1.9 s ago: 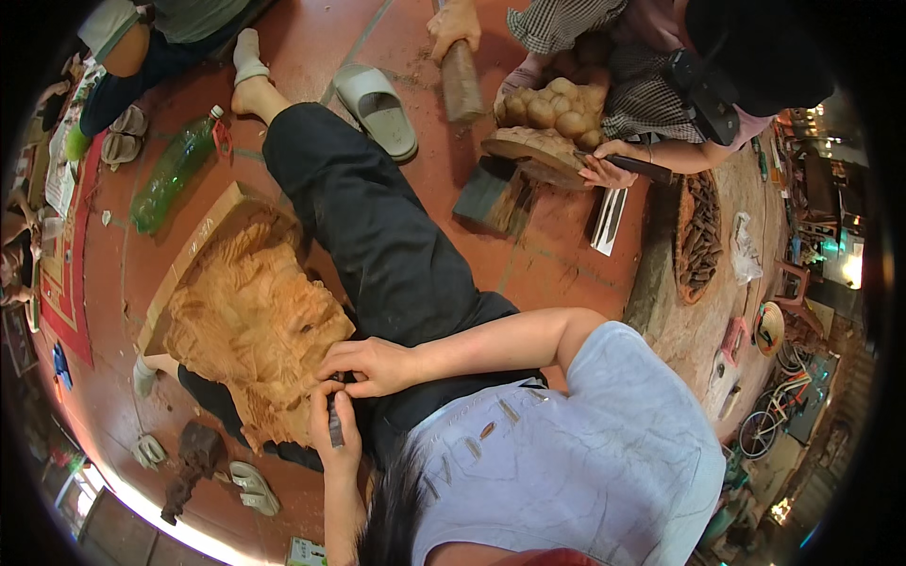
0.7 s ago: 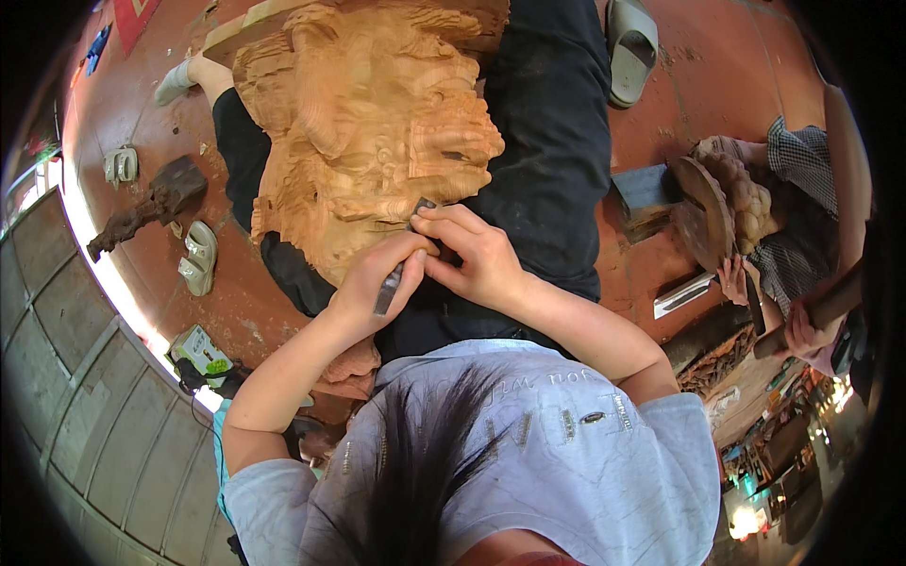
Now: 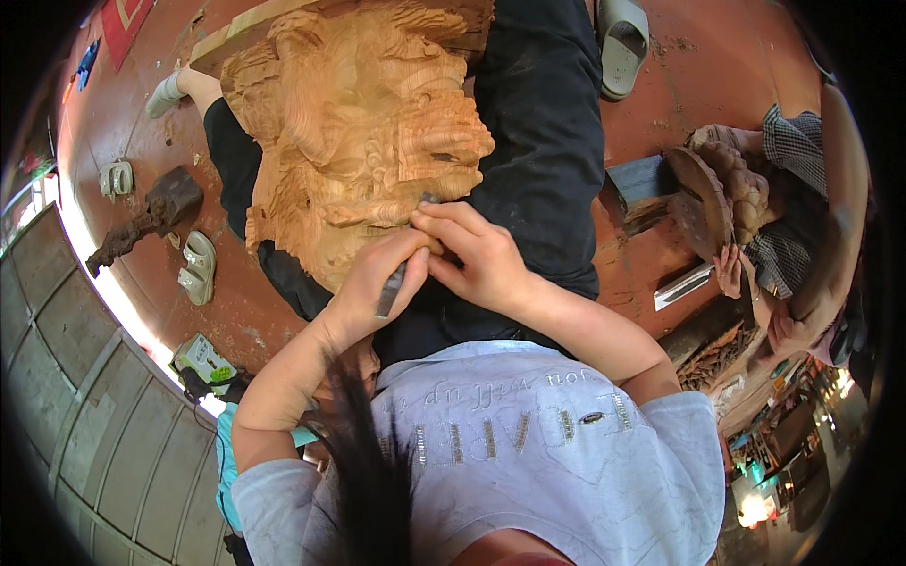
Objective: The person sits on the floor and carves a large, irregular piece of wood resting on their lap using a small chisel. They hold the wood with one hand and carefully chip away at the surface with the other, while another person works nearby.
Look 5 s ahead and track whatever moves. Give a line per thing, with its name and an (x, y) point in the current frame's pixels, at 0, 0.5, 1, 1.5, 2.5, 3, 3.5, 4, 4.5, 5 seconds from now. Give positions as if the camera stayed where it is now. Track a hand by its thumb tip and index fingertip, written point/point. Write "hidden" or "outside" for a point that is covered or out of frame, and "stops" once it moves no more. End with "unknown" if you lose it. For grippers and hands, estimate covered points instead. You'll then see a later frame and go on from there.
small flat metal chisel: (402, 263) (397, 268) (374, 269) (369, 253) (367, 258) (368, 262) (350, 257) (353, 259) (370, 255) (389, 270)
left hand: (425, 257)/(431, 250) (424, 257)/(426, 254) (399, 252)/(406, 250) (393, 238)/(398, 238) (401, 236)/(404, 237) (401, 236)/(404, 239) (384, 236)/(389, 245) (381, 239)/(386, 243) (402, 247)/(409, 251) (416, 255)/(419, 253)
right hand: (425, 256)/(418, 218) (427, 266)/(414, 221) (411, 279)/(401, 219) (404, 278)/(399, 208) (401, 271)/(395, 202) (402, 270)/(397, 203) (392, 271)/(383, 202) (397, 271)/(386, 208) (417, 267)/(402, 207) (431, 282)/(414, 216)

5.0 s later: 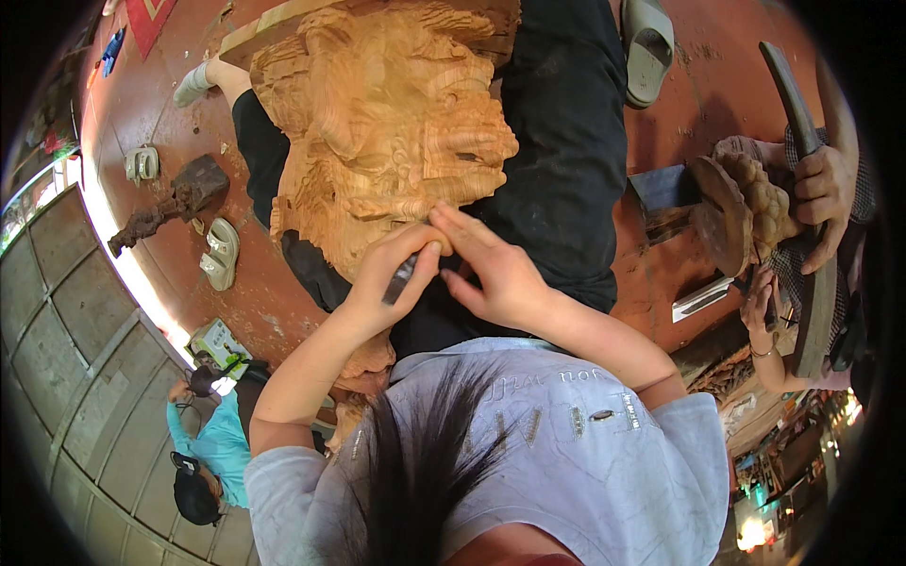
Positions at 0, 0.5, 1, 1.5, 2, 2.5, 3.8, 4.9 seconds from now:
small flat metal chisel: (409, 263) (414, 257) (399, 256) (412, 251) (396, 252) (400, 250) (435, 255) (430, 272)
left hand: (437, 250)/(440, 249) (441, 243)/(446, 244) (426, 247)/(432, 249) (435, 237)/(441, 242) (426, 241)/(433, 247) (424, 234)/(434, 243) (453, 246)/(458, 242) (447, 262)/(452, 254)
right hand: (451, 277)/(437, 212) (454, 278)/(443, 206) (443, 286)/(432, 216) (453, 279)/(445, 207) (446, 288)/(434, 216) (448, 280)/(435, 210) (465, 279)/(462, 214) (459, 280)/(454, 218)

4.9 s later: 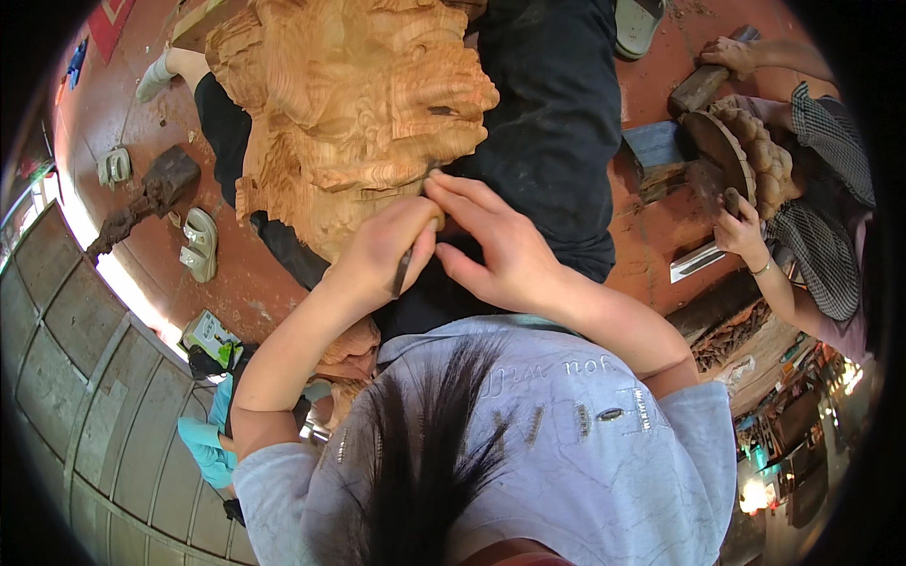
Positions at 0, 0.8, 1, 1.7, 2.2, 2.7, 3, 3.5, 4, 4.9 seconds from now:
small flat metal chisel: (411, 243) (434, 234) (409, 236) (408, 237) (417, 239) (399, 230) (411, 228) (387, 232) (395, 232) (409, 229)
left hand: (429, 231)/(434, 222) (443, 244)/(443, 228) (426, 246)/(427, 229) (424, 231)/(432, 218) (437, 228)/(442, 217) (425, 220)/(428, 216) (432, 216)/(435, 214) (410, 219)/(417, 221) (420, 216)/(424, 217) (433, 218)/(436, 209)
right hand: (443, 250)/(433, 183) (455, 255)/(445, 188) (429, 251)/(421, 196) (433, 244)/(423, 189) (446, 235)/(437, 187) (442, 230)/(425, 180) (453, 235)/(434, 177) (430, 242)/(412, 187) (431, 237)/(415, 177) (446, 233)/(427, 176)

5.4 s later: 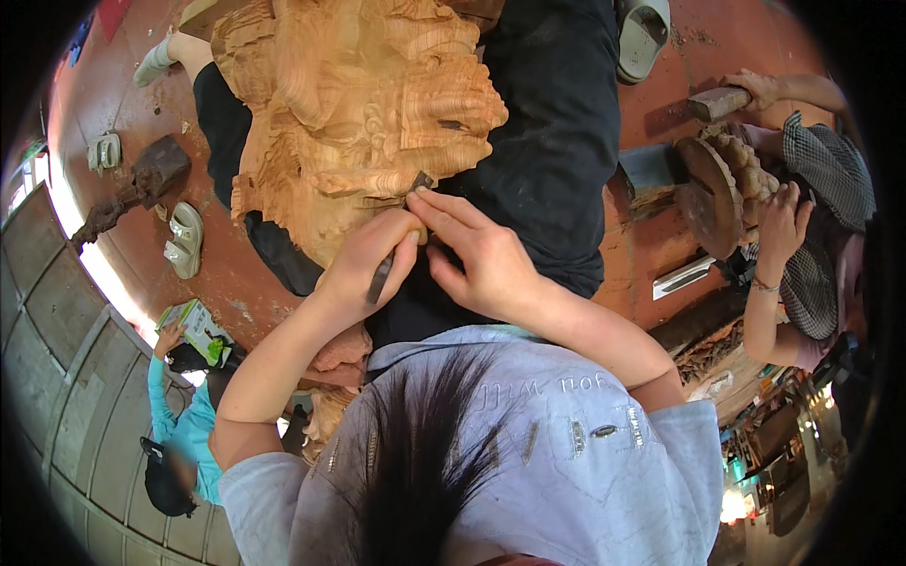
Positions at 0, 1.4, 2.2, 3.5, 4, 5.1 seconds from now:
large carved wooden statue: (354, 105) (354, 105) (362, 66) (338, 72) (335, 65) (404, 28)
small flat metal chisel: (394, 246) (416, 253) (429, 171) (479, 117) (512, 68) (573, 131)
left hand: (414, 238)/(421, 234) (428, 252)/(434, 233) (283, 194)/(280, 169) (331, 279)/(347, 274) (306, 253)/(353, 246) (481, 233)/(486, 215)
right hand: (436, 252)/(415, 200) (439, 255)/(429, 199) (425, 204)/(435, 202) (471, 109)/(433, 128) (506, 57)/(469, 75) (560, 128)/(537, 141)

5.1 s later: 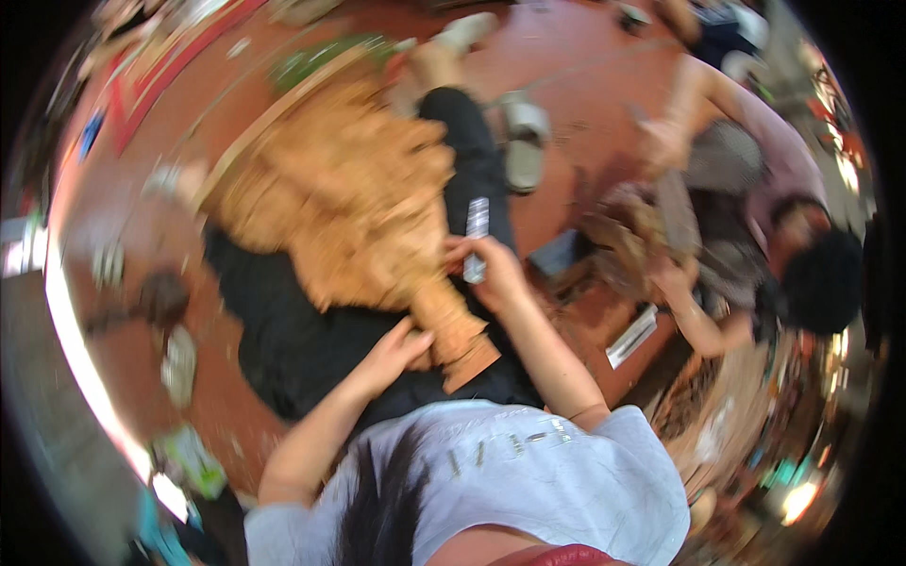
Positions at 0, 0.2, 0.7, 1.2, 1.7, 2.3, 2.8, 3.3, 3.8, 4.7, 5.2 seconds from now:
large carved wooden statue: (351, 191) (354, 199) (341, 196) (354, 206) (354, 206) (354, 206) (354, 206) (353, 205) (355, 213) stops
small flat metal chisel: (477, 238) (450, 219) (412, 207) (498, 236) (492, 248) (464, 274) (444, 284) (473, 271) (456, 247) (468, 256) (459, 237)
left hand: (429, 333)/(433, 324) (404, 330)/(406, 337) outside/(556, 546) outside (250, 515)/(273, 515) (429, 364)/(432, 365) (456, 347)/(461, 345) (485, 352)/(496, 342) (498, 352)/(502, 342) (489, 353)/(499, 341) (486, 349)/(497, 339)
right hand: (467, 239)/(454, 253) (436, 221)/(422, 237) (397, 225)/(386, 232) (479, 245)/(466, 241) (466, 244)/(463, 238) (443, 264)/(447, 255) (428, 281)/(439, 266) (453, 267)/(455, 256) (437, 245)/(439, 234) (451, 253)/(449, 247) (440, 239)/(441, 229)

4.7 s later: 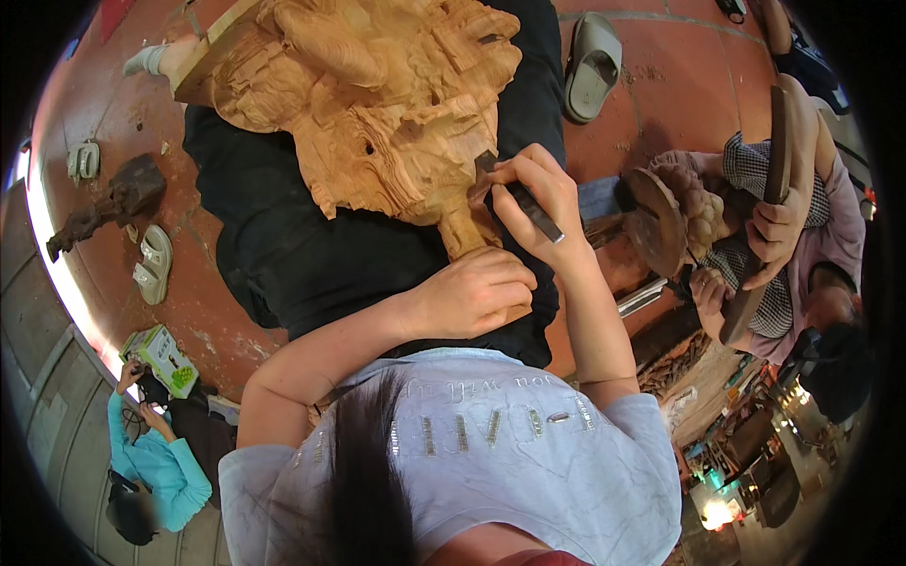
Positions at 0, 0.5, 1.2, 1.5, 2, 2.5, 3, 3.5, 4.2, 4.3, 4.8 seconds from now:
large carved wooden statue: (382, 102) (383, 100) (372, 95) (386, 98) (377, 101) (390, 75) (390, 75) (390, 75) (390, 75) (390, 75) (378, 91)
small flat metal chisel: (521, 198) (517, 172) (516, 201) (528, 213) (520, 197) (523, 168) (516, 133) (532, 134) (538, 142) (542, 141) (570, 179)
left hand: (509, 310)/(525, 302) (508, 307)/(524, 300) (500, 303)/(517, 294) (502, 305)/(523, 297) (502, 307)/(521, 302) (589, 309)/(599, 334) (542, 232)/(559, 221) (550, 229)/(562, 217) (555, 236)/(567, 222) (545, 246)/(565, 225) (463, 268)/(472, 223)
right hand: (501, 187)/(501, 179) (493, 166)/(497, 155) (492, 196)/(500, 188) (509, 206)/(508, 193) (499, 186)/(500, 177) (524, 146)/(507, 144) (498, 127)/(470, 131) (503, 134)/(487, 141) (512, 138)/(488, 147) (517, 144)/(492, 150) (571, 157)/(538, 149)

